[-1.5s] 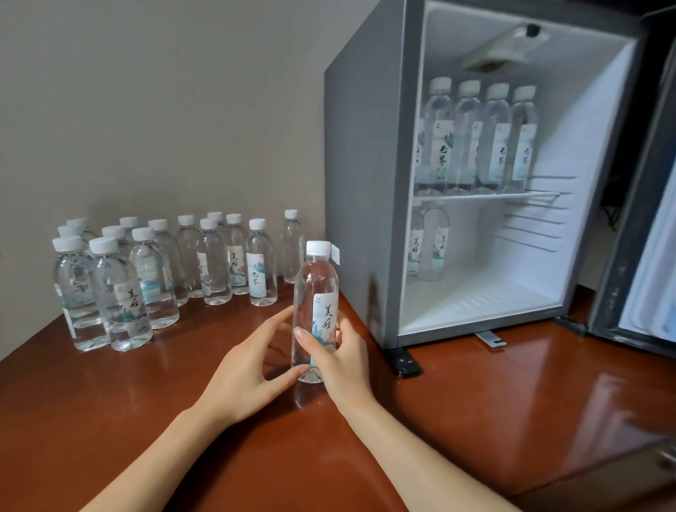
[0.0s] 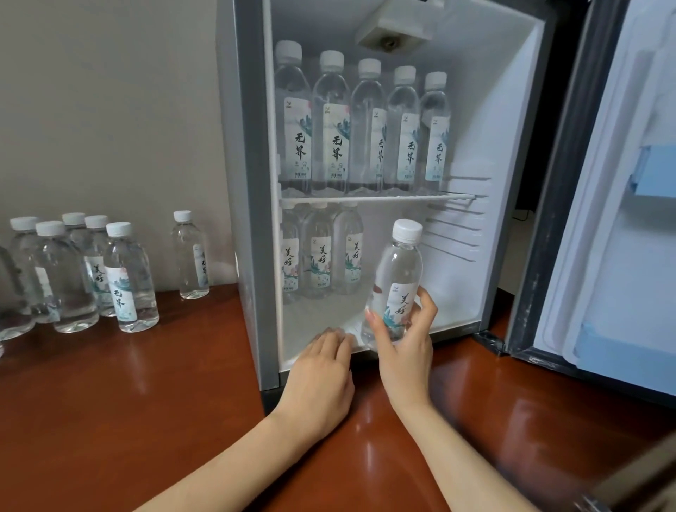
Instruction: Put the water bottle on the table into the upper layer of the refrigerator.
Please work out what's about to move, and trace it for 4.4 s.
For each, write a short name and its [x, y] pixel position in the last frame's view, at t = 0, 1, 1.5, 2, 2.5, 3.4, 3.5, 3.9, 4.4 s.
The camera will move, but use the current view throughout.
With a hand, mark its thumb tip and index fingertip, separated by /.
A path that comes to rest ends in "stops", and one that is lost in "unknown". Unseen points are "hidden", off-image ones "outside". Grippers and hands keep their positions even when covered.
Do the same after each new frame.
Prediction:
clear water bottle with white cap: [395, 285] [394, 253] [379, 248] [379, 246] [379, 246] [371, 244] [372, 243] stops
right hand: [366, 313]/[410, 287] [378, 269]/[405, 257] [366, 264]/[391, 249] [379, 269]/[396, 255] [387, 279]/[394, 257] [353, 275]/[377, 252] [354, 274]/[376, 253] [362, 242]/[374, 246] [377, 245]/[396, 242]

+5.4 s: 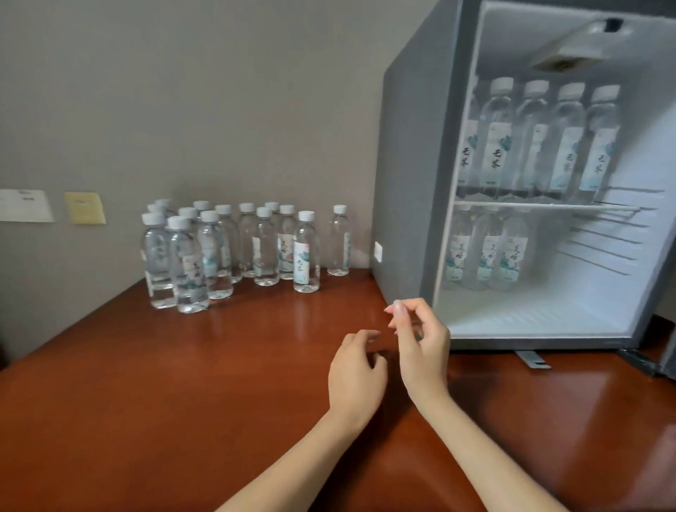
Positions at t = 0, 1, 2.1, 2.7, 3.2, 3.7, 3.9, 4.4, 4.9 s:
clear water bottle with white cap: [186, 265] [186, 265] [209, 267] [258, 276] [263, 277] [264, 278] [263, 281] [259, 298] [287, 319]
left hand: [375, 354]/[383, 331] [189, 305]/[160, 288] [220, 298]/[200, 285] [255, 317]/[253, 301] [267, 308]/[263, 290] [266, 306]/[264, 290] [266, 311]/[261, 291] [264, 332]/[257, 311] [260, 329]/[277, 342]
right hand: [397, 304]/[386, 315] [232, 312]/[222, 317] [238, 294]/[244, 284] [250, 279]/[258, 277] [252, 271]/[267, 277] [258, 275]/[267, 280] [255, 278]/[263, 286] [254, 289]/[254, 298] [280, 306]/[278, 320]

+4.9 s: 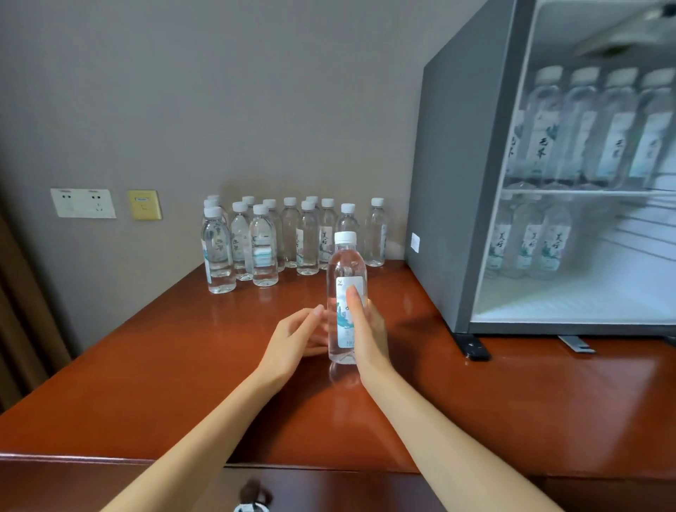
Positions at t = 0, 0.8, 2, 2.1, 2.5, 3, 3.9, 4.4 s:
clear water bottle with white cap: [346, 299] [566, 318] [653, 286] [659, 283] [649, 270] [647, 268] [613, 250] [590, 239]
left hand: [321, 308]/[334, 322] [523, 334]/[532, 348] [577, 340]/[585, 325] [581, 340]/[584, 325] [581, 337]/[584, 303] [572, 347]/[578, 310] [576, 352]/[576, 323] [579, 347]/[579, 327]
right hand: [341, 287]/[335, 301] [558, 305]/[534, 321] [660, 285]/[645, 292] [666, 282]/[651, 289] [643, 275]/[658, 272] [596, 289]/[656, 278] [593, 272]/[630, 254] [578, 258]/[612, 241]

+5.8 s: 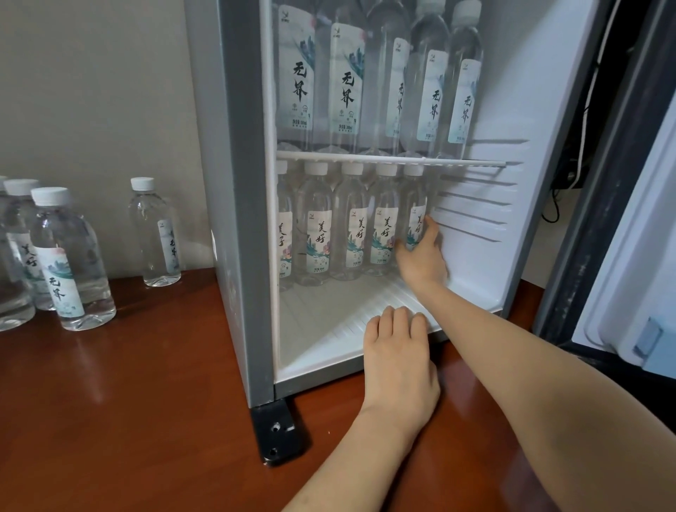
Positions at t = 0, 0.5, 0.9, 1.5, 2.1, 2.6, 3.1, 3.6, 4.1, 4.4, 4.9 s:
clear water bottle with white cap: [6, 264] [6, 264] [6, 264] [6, 264] [6, 264] [6, 264] [6, 264] outside outside outside outside
left hand: [421, 368]/[418, 337] [419, 372]/[418, 338] [399, 396]/[402, 364] [27, 479]/[43, 419] outside outside outside [8, 293]/outside [13, 309]/outside outside outside
right hand: [401, 240]/[429, 218] [403, 247]/[436, 228] [390, 285]/[387, 282] [74, 402]/[48, 427] outside outside outside outside outside/[10, 268] outside outside

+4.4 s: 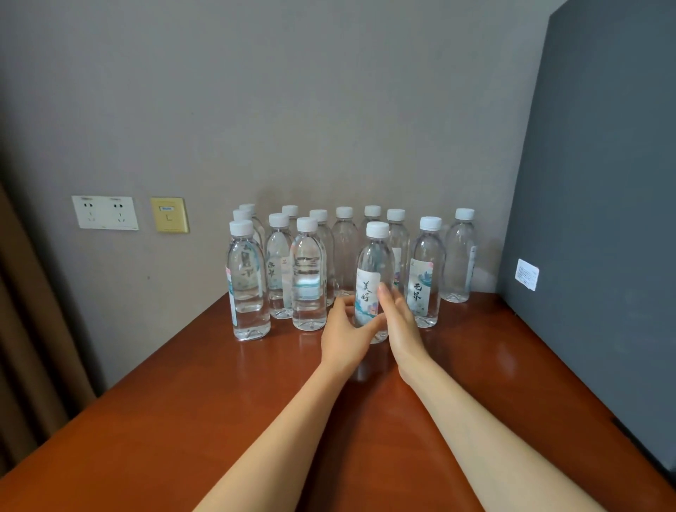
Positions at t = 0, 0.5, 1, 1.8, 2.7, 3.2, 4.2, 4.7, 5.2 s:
clear water bottle with white cap: [374, 281] [392, 312] [414, 340] [419, 340] [596, 369] outside outside outside outside
left hand: [390, 316]/[364, 302] [397, 364]/[377, 340] [433, 383]/[399, 368] [431, 396]/[415, 366] [624, 511]/[594, 418] outside outside/[620, 329] outside/[628, 333] outside/[632, 333]
right hand: [378, 288]/[370, 285] [402, 313]/[384, 320] [416, 338]/[405, 330] [391, 359]/[415, 334] [567, 396]/[577, 374] outside outside outside outside

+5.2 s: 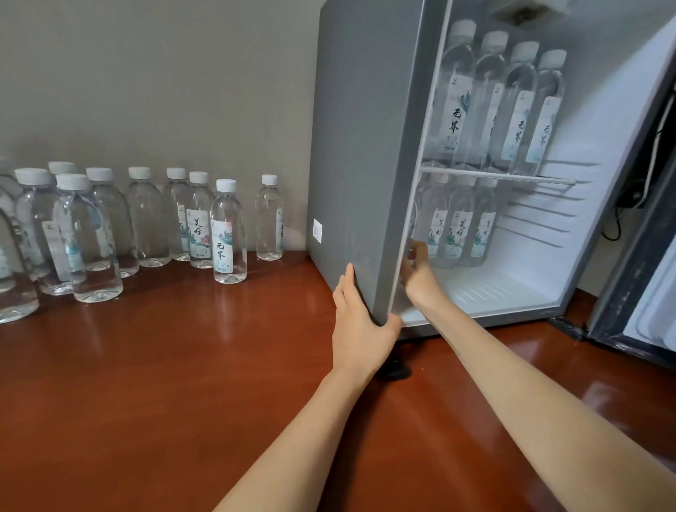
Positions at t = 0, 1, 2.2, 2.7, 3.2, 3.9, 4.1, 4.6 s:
left hand: [396, 315]/[353, 262] [394, 316]/[351, 263] [279, 343]/[266, 302] [164, 337]/[164, 298] [150, 297]/[153, 272] [173, 262]/[169, 234] [185, 252]/[179, 235] [168, 248]/[174, 239]
right hand: [392, 250]/[398, 249] [389, 244]/[394, 244] [275, 328]/[269, 331] [185, 321]/[173, 332] [169, 273]/[174, 260] [182, 227]/[217, 228] [194, 225]/[227, 225] [184, 222]/[208, 233]

